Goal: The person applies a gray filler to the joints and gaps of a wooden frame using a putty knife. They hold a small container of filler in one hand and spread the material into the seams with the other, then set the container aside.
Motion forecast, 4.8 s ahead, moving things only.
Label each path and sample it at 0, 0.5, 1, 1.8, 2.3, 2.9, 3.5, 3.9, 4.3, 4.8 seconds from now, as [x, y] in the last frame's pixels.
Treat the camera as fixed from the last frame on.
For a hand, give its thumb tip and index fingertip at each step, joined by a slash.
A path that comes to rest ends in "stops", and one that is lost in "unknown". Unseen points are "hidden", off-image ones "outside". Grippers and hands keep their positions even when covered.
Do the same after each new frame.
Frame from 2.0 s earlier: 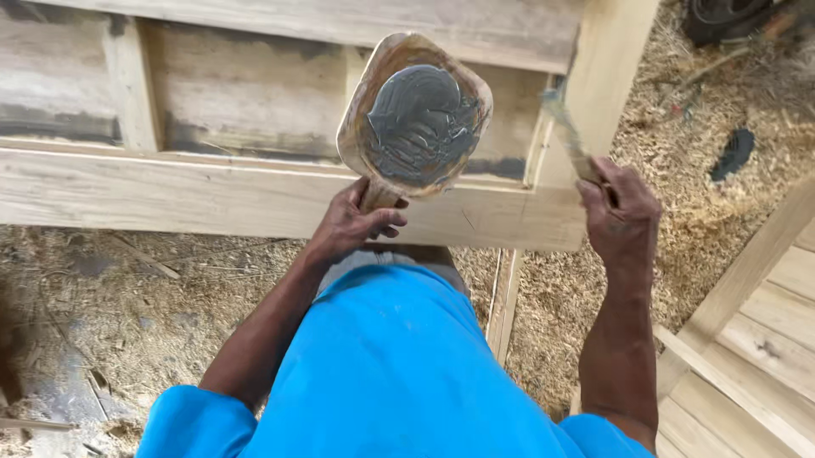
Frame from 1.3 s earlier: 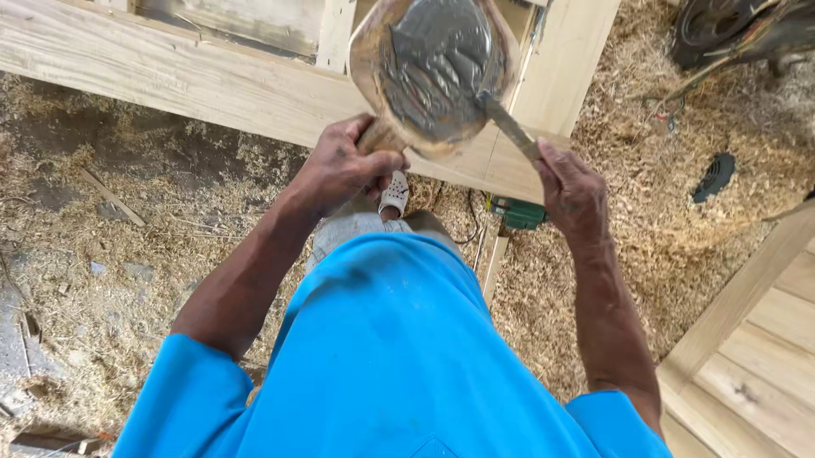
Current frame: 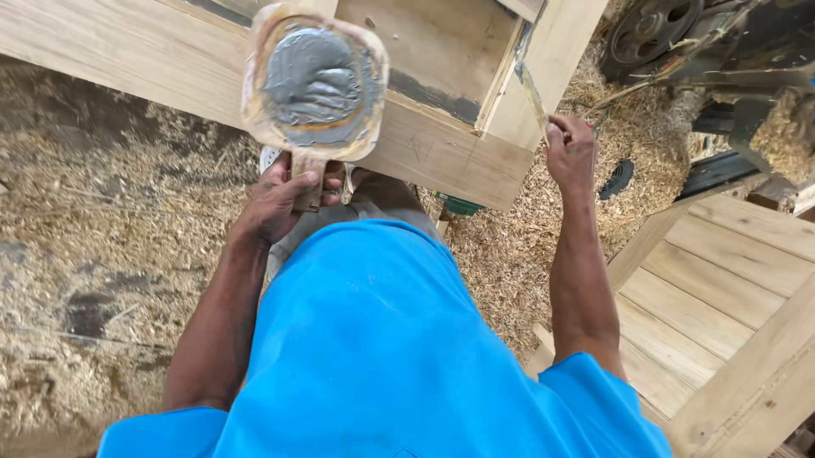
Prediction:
wooden paddle with gray filler: [315, 84] [330, 107] [346, 118] [425, 104] [461, 95] [412, 122] [389, 123] [370, 125] [369, 132] [376, 137]
flat wooden spreading stick: [545, 125] [558, 130] [589, 87] [545, 100] [535, 132] [572, 83] [627, 16] [621, 42] [579, 111] [584, 110]
left hand: [315, 174]/[317, 147] [359, 175]/[358, 175] [375, 180]/[378, 186] [432, 174]/[425, 165] [464, 164]/[456, 151] [426, 186]/[423, 181] [407, 186]/[403, 178] [395, 188]/[385, 176] [393, 187]/[382, 172] [399, 193]/[391, 180]
right hand: [552, 126]/[548, 119] [549, 123]/[549, 124] [544, 93]/[551, 95] [552, 91]/[547, 84] [536, 145]/[537, 133] [569, 83]/[571, 84] [568, 27]/[578, 31] [570, 58]/[564, 52] [546, 120]/[545, 113] [542, 116]/[535, 114]

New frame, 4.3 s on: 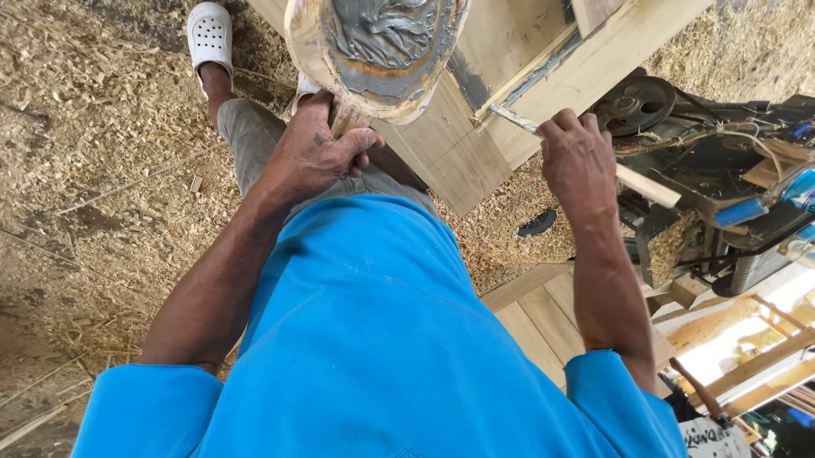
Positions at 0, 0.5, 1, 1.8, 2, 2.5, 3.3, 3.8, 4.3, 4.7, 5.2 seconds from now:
wooden paddle with gray filler: [377, 48] [383, 61] [378, 70] [387, 35] [393, 35] outside outside outside outside outside outside
flat wooden spreading stick: [579, 153] [587, 154] [643, 95] [580, 115] [527, 138] [540, 127] outside outside outside outside outside
left hand: [375, 133]/[367, 108] [378, 145]/[373, 123] [370, 152]/[367, 133] [377, 140]/[371, 131] [384, 142]/[378, 133] [367, 129]/[361, 124] outside outside outside outside outside
right hand: [546, 145]/[547, 138] [548, 139]/[541, 134] [579, 96]/[577, 93] [581, 123]/[583, 115] [540, 143]/[534, 141] [554, 124]/[553, 117] outside outside outside outside outside

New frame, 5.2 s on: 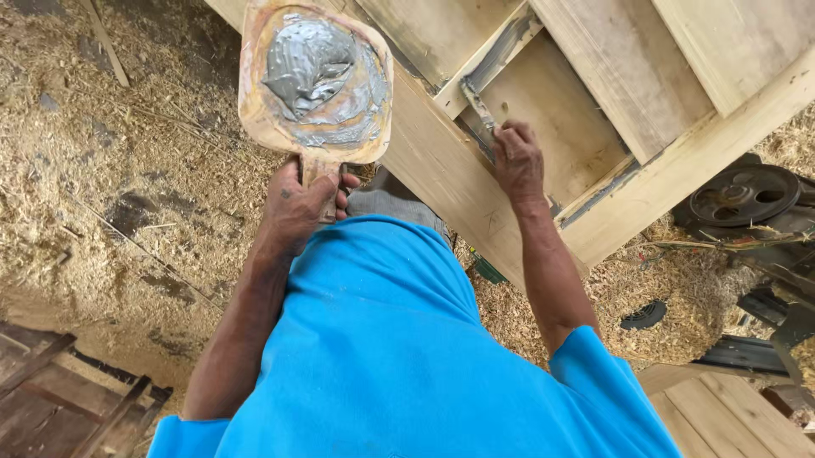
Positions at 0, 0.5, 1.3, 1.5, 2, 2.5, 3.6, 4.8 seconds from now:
wooden paddle with gray filler: [317, 84] [321, 91] [320, 95] [321, 93] [350, 96] [358, 80] outside outside
flat wooden spreading stick: [497, 132] [518, 106] [536, 74] [504, 112] [457, 91] [452, 114] outside outside
left hand: [334, 172]/[340, 161] [340, 181]/[347, 170] [336, 185]/[342, 173] [338, 184]/[344, 174] [352, 191]/[355, 176] [365, 168]/[368, 153] [75, 2]/[96, 0] outside
right hand: [493, 134]/[495, 132] [515, 107]/[515, 109] [533, 88]/[538, 79] [510, 129]/[512, 121] [467, 98]/[469, 82] [460, 136]/[456, 115] outside outside

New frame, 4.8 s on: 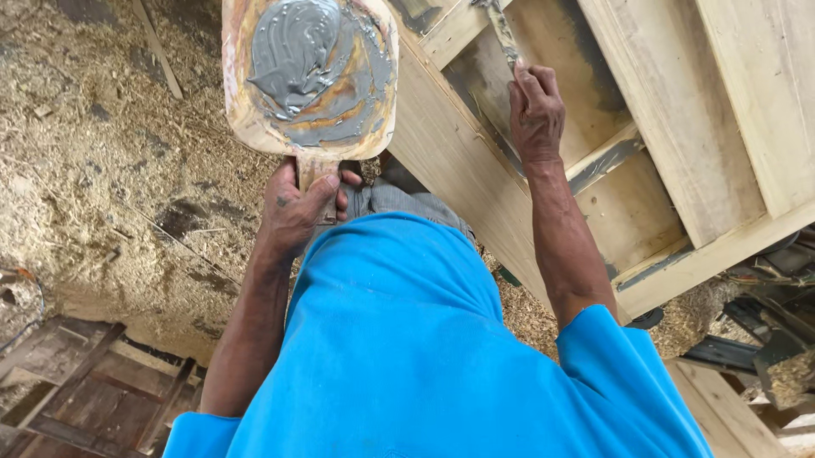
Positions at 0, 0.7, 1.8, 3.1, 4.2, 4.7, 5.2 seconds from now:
wooden paddle with gray filler: [311, 76] [330, 73] [340, 48] [347, 39] [345, 48] [332, 41] [338, 33]
flat wooden spreading stick: [513, 61] [528, 75] [513, 82] [497, 84] [535, 70] [551, 37] [518, 55]
left hand: [334, 179]/[336, 164] [351, 175]/[353, 160] [355, 152]/[358, 136] [359, 146]/[364, 128] [360, 154]/[363, 138] [351, 153]/[354, 137] [356, 149]/[361, 137]
right hand: [513, 89]/[518, 69] [521, 94]/[522, 82] [514, 96]/[517, 78] [503, 106]/[502, 88] [532, 82]/[536, 63] [554, 55]/[550, 35] [519, 83]/[523, 63]

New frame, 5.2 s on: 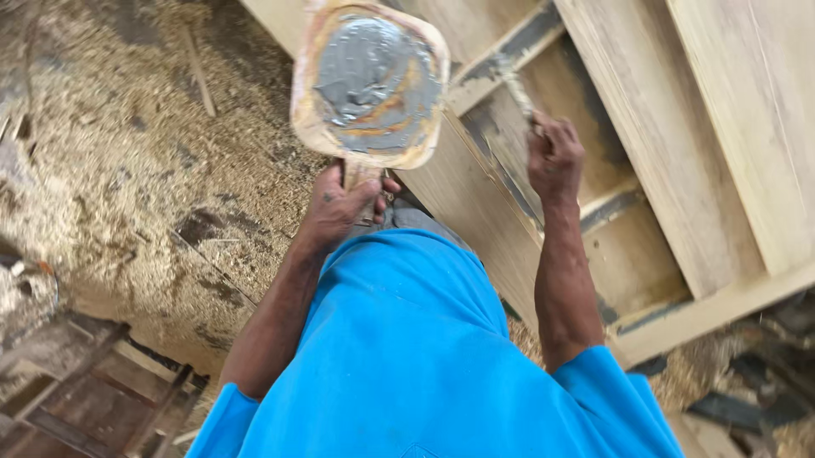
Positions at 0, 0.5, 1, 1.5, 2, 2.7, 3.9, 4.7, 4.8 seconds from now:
wooden paddle with gray filler: [371, 87] [356, 58] [304, 29] outside outside outside outside outside outside
flat wooden spreading stick: [530, 112] [485, 121] [422, 59] outside outside outside outside outside outside
left hand: [377, 186]/[382, 175] [364, 153]/[368, 140] [289, 138]/[305, 135] [237, 30]/[254, 38] outside outside outside outside outside
right hand: [529, 136]/[534, 119] [493, 133]/[494, 116] [432, 71]/[437, 67] outside outside outside outside outside outside

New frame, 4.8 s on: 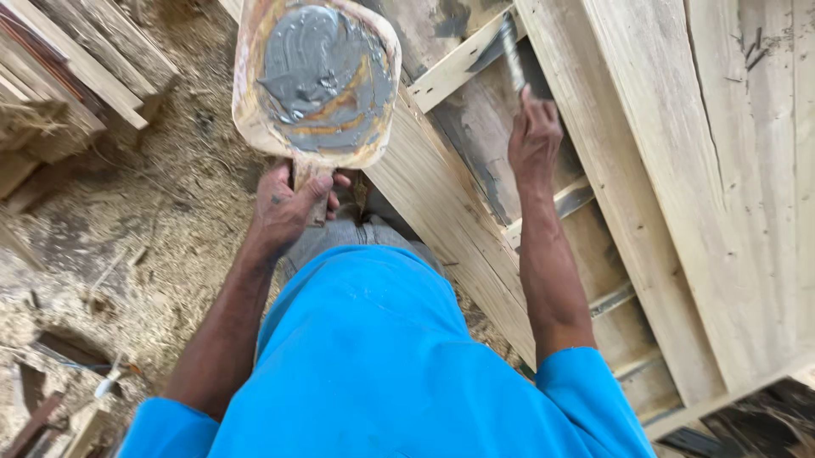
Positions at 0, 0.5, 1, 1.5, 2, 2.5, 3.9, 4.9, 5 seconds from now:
wooden paddle with gray filler: [317, 84] [316, 98] [333, 81] [279, 26] outside outside outside outside outside
flat wooden spreading stick: [521, 84] [457, 126] [506, 66] [463, 118] [295, 50] outside outside outside outside
left hand: [327, 181]/[330, 170] [340, 185]/[338, 171] [343, 178]/[344, 169] [276, 130]/[288, 129] [237, 68]/[256, 72] [164, 41]/[190, 44] outside outside outside
right hand: [514, 111]/[514, 93] [460, 141]/[460, 118] [509, 80]/[509, 62] [457, 136]/[450, 115] [313, 80]/[314, 53] outside outside outside outside

